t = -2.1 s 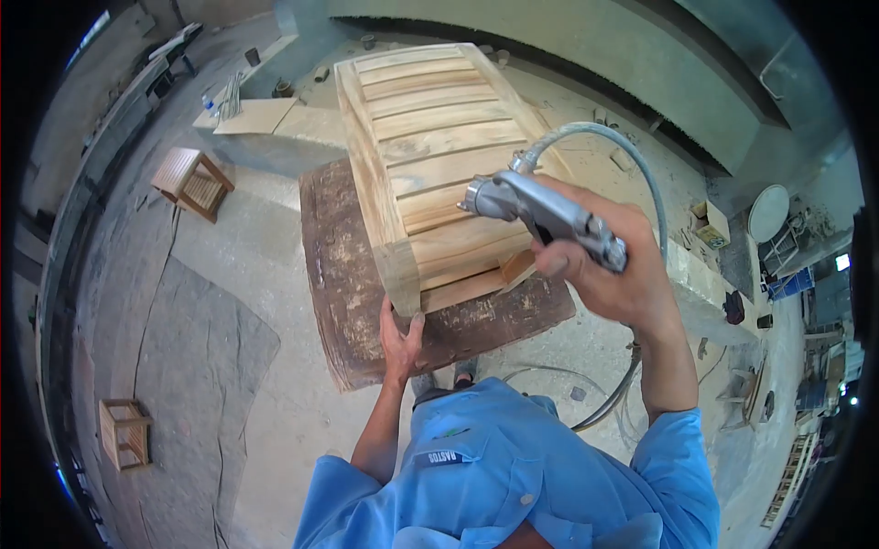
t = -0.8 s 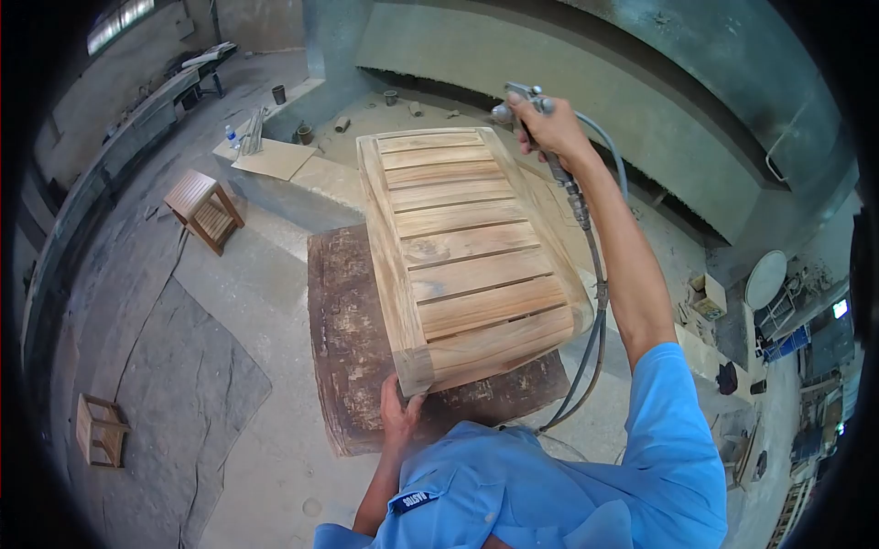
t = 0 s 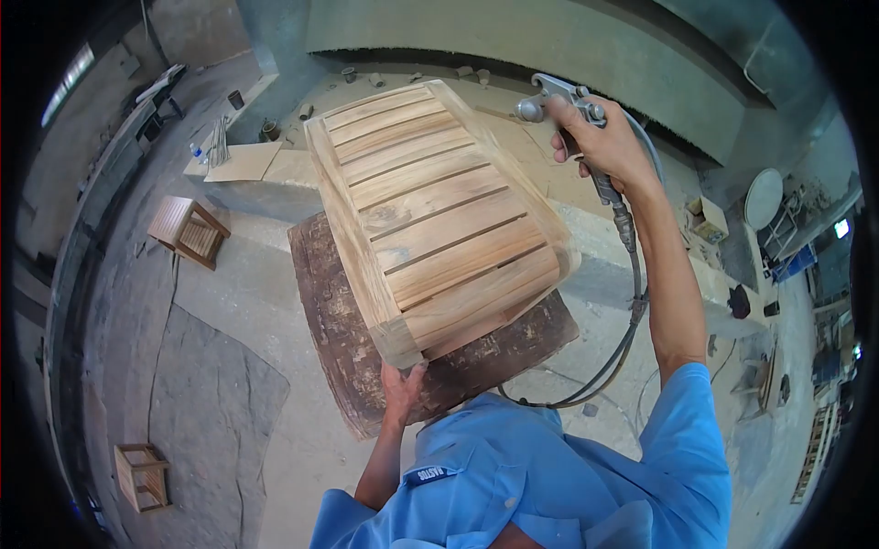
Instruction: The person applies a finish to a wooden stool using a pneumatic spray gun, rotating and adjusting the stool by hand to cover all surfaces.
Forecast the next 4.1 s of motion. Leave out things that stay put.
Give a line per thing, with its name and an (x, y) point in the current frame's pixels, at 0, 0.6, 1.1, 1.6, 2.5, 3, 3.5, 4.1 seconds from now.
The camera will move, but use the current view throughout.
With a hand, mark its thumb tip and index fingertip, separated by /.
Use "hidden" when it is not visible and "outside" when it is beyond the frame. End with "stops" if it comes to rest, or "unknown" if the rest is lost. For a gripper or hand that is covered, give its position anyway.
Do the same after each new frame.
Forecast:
slatted wooden stool: (434, 217) (425, 221) (387, 151) (375, 141) (381, 141) (380, 145) (388, 151) (387, 155)
metal spray gun with hose: (560, 104) (608, 233) (571, 338) (486, 333) (526, 308) (483, 304) (479, 235) (412, 246)
left hand: (422, 364)/(407, 347) (389, 310)/(369, 293) (317, 121)/(305, 143) (307, 111)/(282, 132) (313, 105)/(287, 110) (316, 99)/(289, 105) stops
right hand: (545, 95)/(550, 122) (612, 252)/(596, 234) (559, 356)/(576, 321) (472, 361)/(490, 310) (505, 324)/(536, 286) (467, 317)/(489, 285) (468, 235)/(476, 231) (406, 250)/(408, 238)

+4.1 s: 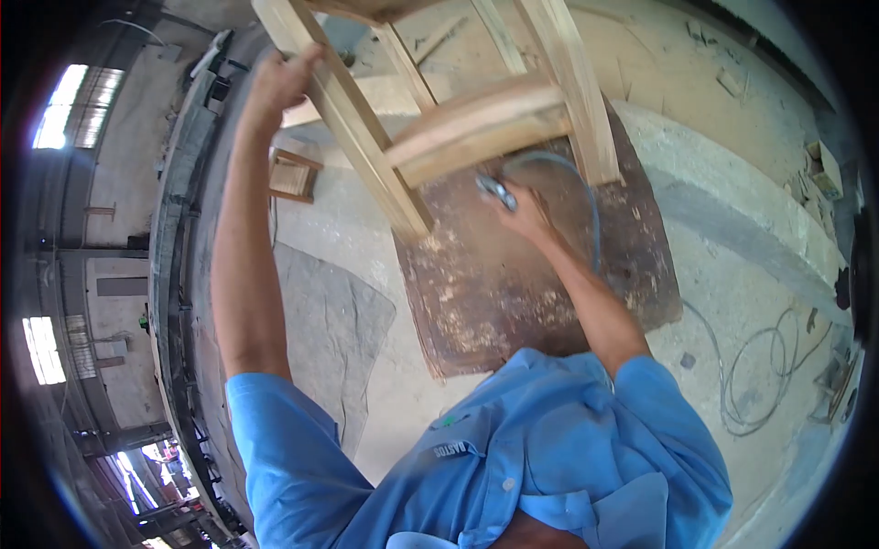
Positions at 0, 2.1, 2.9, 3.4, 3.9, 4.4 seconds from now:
slatted wooden stool: (439, 89) hidden (512, 132) (533, 91) (499, 108) (515, 88)
metal spray gun with hose: (494, 191) hidden (772, 222) (659, 20) (646, 87) outside

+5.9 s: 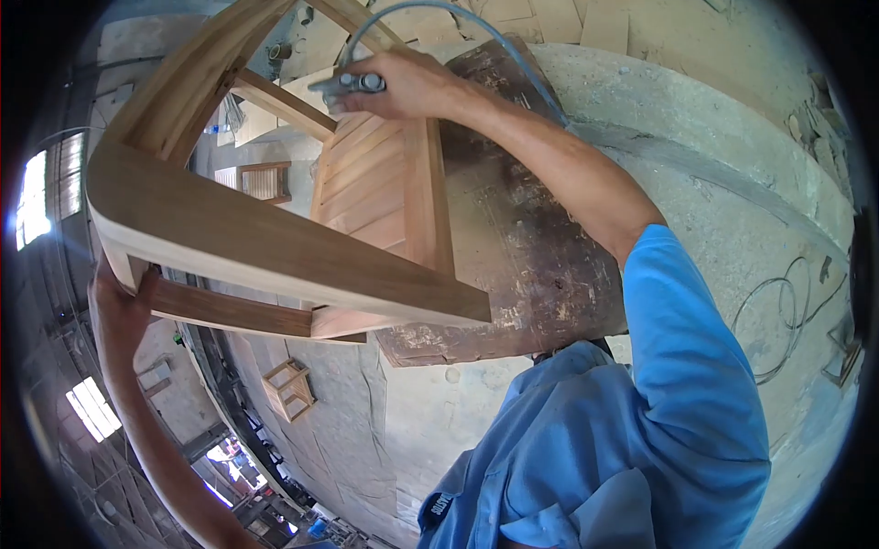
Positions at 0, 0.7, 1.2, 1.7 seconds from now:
slatted wooden stool: (282, 185) (281, 160) (300, 234) (300, 383)
metal spray gun with hose: (346, 86) (526, 143) hidden hidden
left hand: (142, 269)/(129, 235) (120, 182)/(109, 159) (144, 271)/(119, 233) (322, 411)/(276, 396)
right hand: (341, 114)/(344, 90) (515, 160)/(520, 138) unknown

